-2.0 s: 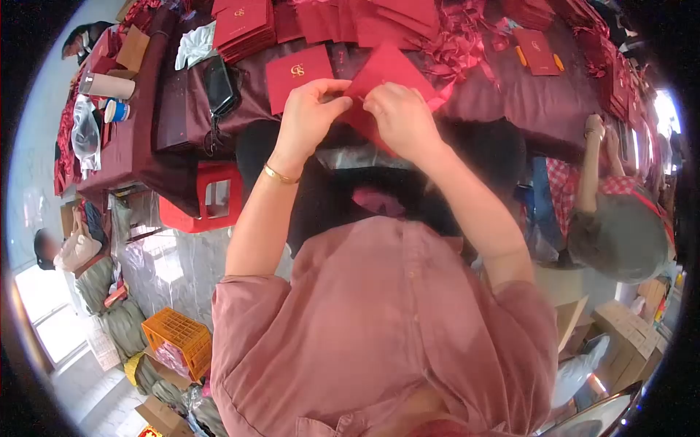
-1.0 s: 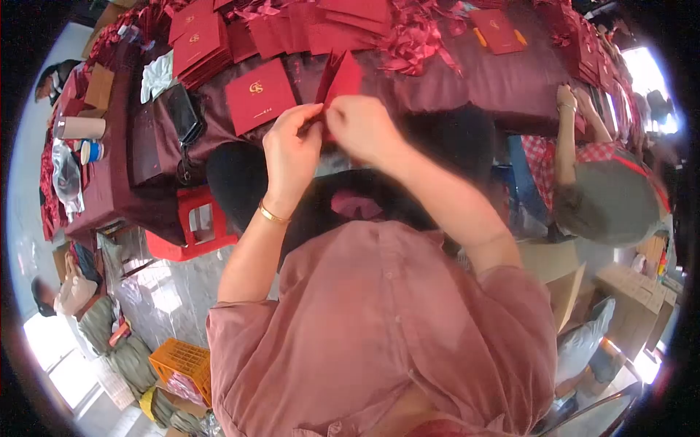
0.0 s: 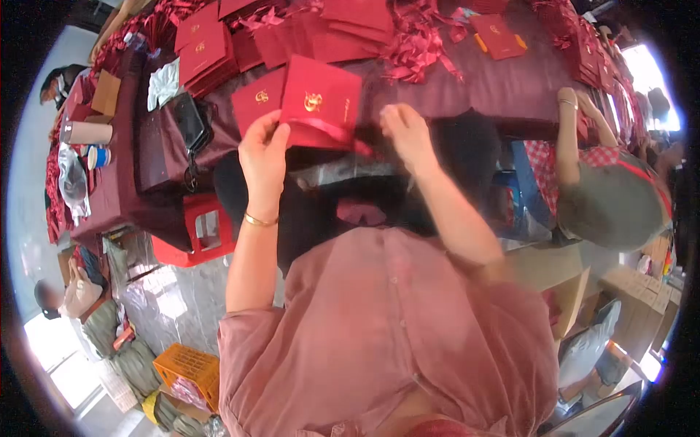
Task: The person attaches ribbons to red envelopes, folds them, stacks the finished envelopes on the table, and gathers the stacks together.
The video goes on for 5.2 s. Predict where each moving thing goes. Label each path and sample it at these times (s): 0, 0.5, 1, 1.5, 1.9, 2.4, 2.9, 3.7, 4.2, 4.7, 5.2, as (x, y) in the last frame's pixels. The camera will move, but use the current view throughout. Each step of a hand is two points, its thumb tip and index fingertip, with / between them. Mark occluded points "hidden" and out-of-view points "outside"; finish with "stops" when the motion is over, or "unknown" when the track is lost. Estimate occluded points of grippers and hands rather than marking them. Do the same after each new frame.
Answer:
red paper envelope bag with gold logo: (320, 103) (328, 115) (356, 162) (353, 181) (348, 176) (350, 176) (349, 182) (354, 176) (361, 175) (370, 177) (372, 189)
red satin ribbon: (328, 131) (349, 120) (394, 171) (393, 173) (362, 207) (360, 211) (361, 205) (357, 209) (365, 206) (374, 199) (385, 203)
left hand: (284, 125)/(280, 113) (289, 133)/(284, 119) (318, 159)/(322, 152) (332, 161)/(333, 152) (328, 157)/(332, 147) (333, 157)/(337, 147) (336, 157)/(340, 148) (340, 159)/(341, 149) (337, 155)/(340, 142) (348, 151)/(351, 139) (348, 165)/(357, 159)
right hand: (382, 108)/(381, 116) (424, 101)/(414, 98) (377, 112)/(374, 107) (397, 107)/(387, 104) (363, 150)/(360, 147) (354, 157)/(363, 161) (354, 152)/(364, 158) (352, 156)/(360, 162) (370, 144)/(372, 141) (376, 148)/(377, 145) (380, 154)/(376, 148)

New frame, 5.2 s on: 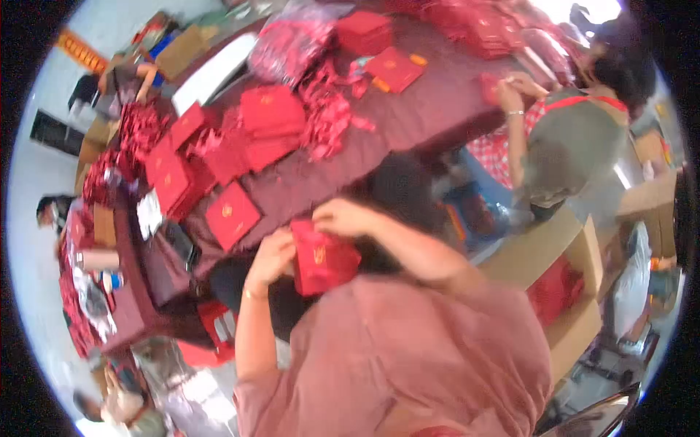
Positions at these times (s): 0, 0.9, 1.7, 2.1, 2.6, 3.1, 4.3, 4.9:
red paper envelope bag with gold logo: (323, 258) (312, 233) (306, 218) (311, 216) (310, 217) (270, 168) (290, 194) (280, 192)
red satin ribbon: (337, 265) (312, 230) (311, 221) (315, 218) (312, 228) (260, 147) (266, 168) (258, 173)
left hand: (296, 247)/(303, 240) (288, 254)/(289, 245) (279, 228)/(277, 224) (261, 209)/(261, 205) (272, 205)/(273, 204) (237, 197)/(243, 191) (263, 206)/(263, 200) (266, 212)/(266, 204)
right hand: (317, 229)/(315, 225) (318, 205)/(321, 204) (316, 192)/(318, 187) (314, 185)/(318, 180) (318, 191)/(321, 187) (294, 187)/(291, 170) (346, 153)/(347, 151) (274, 205)/(276, 200)

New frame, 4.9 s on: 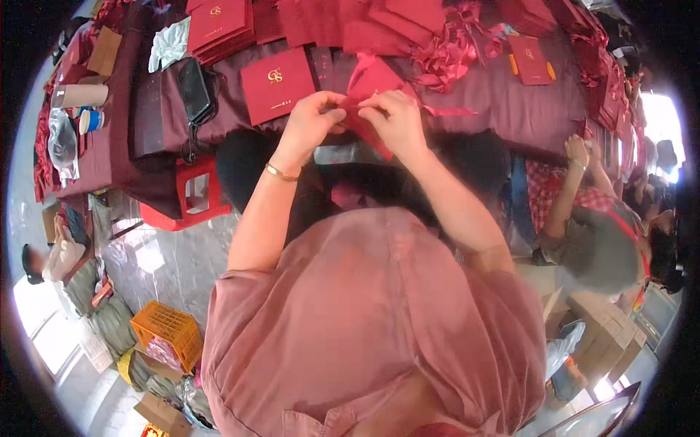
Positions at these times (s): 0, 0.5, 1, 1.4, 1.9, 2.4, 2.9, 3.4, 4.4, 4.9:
red paper envelope bag with gold logo: (375, 101) (373, 99) (374, 100) (374, 102) (376, 103) (375, 101) (379, 105) (381, 111) (385, 125) (392, 130)
red satin ribbon: (362, 63) (361, 64) (364, 63) (365, 63) (371, 64) (363, 56) (360, 51) (363, 64) (378, 71) (374, 67)
red satin ribbon: (437, 110) (439, 111) (440, 116) (439, 116) (439, 115) (391, 104) (405, 110) (390, 127) (387, 150) (402, 159)
left hand: (343, 111)/(345, 101) (341, 114)/(344, 104) (342, 116)/(346, 105) (344, 118)/(349, 107) (344, 122)/(347, 111) (338, 107)/(333, 93) (361, 90)/(351, 72) (362, 95)/(357, 81) (375, 106)/(377, 91) (366, 101)/(371, 88)

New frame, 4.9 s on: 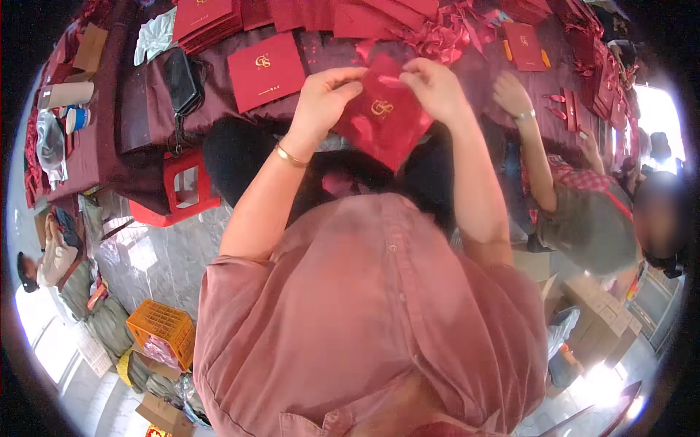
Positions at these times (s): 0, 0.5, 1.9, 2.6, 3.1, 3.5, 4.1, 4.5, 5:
red paper envelope bag with gold logo: (385, 113) (395, 135) (408, 136) (406, 135) (402, 56) (391, 2) stops
red paper envelope bag with gold logo: (266, 71) (266, 71) (266, 71) (266, 71) (266, 71) (266, 71) (277, 75) (298, 81) (346, 98)
red satin ribbon: (365, 49) (382, 66) (368, 86) (335, 83) hidden hidden hidden hidden hidden
red satin ribbon: (396, 142) (402, 165) (395, 119) (341, 94) hidden hidden hidden hidden hidden
red satin ribbon: hidden hidden hidden hidden hidden hidden (444, 42) (471, 34) (482, 45)
left hand: (358, 83)/(363, 70) (368, 99)/(372, 91) (340, 90)/(341, 89) (315, 57)/(315, 58) (272, 67)/(270, 58) (258, 73)/(248, 53) (271, 76)/(248, 52) (273, 67)/(263, 60) (318, 74)/(311, 72)
right hand: (403, 76)/(404, 68) (406, 94)/(407, 90) (427, 92)/(429, 91) (425, 99)/(425, 96) (434, 43)/(432, 41) (425, 49)/(424, 42) (425, 57)/(426, 53) (518, 28)/(515, 23) (582, 47)/(576, 34)

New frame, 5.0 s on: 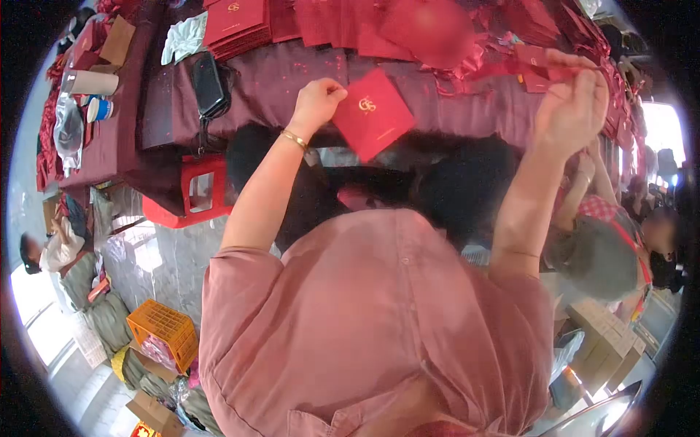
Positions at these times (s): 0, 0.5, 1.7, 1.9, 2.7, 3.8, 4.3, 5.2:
red paper envelope bag with gold logo: (372, 115) (393, 121) (403, 106) (404, 107) (393, 114) (391, 102) (391, 100) (358, 98)
red satin ribbon: (498, 70) hidden hidden hidden hidden hidden hidden (378, 117)
left hand: (344, 91)/(337, 88) (363, 112)/(367, 100) (373, 114)/(377, 100) (368, 105)/(368, 97) (359, 96)/(361, 95) (349, 91)/(345, 86) (353, 94)/(355, 93) (319, 87)/(315, 86)
right hand: (586, 70)/(580, 58) (396, 106)/(397, 102) (384, 105)/(391, 108) (379, 107)/(386, 109) (368, 105)/(376, 105) (367, 99)/(370, 99) (367, 102)/(373, 104) (413, 128)/(406, 119)

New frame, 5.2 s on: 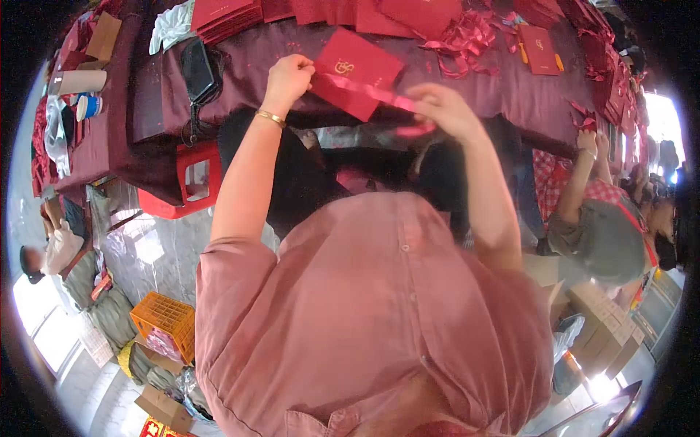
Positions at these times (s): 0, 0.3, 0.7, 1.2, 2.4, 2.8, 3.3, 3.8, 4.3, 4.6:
red paper envelope bag with gold logo: (355, 74) (353, 76) (357, 80) (377, 92) (386, 106) (392, 112) (411, 110) (416, 103) (409, 113) (413, 119)
red satin ribbon: (377, 95) (392, 93) (407, 92) (390, 130) (388, 129) (395, 136) (403, 84) (409, 107) (408, 118) (411, 126)
left hand: (313, 66)/(310, 65) (321, 63)/(303, 60) (340, 59)/(326, 45) (360, 70)/(353, 55) (378, 83)/(381, 65) (367, 82)/(376, 71) (356, 88)/(353, 91) (369, 102)/(373, 92) (376, 121)/(383, 115) (381, 125)/(385, 125)
right hand: (415, 106)/(408, 97) (461, 109)/(452, 97) (476, 85)/(462, 71) (397, 77)/(395, 82) (390, 76)/(393, 80) (407, 79)/(409, 77) (433, 78)/(434, 74) (440, 76)/(442, 75) (432, 86)/(435, 82) (429, 91)/(431, 88)

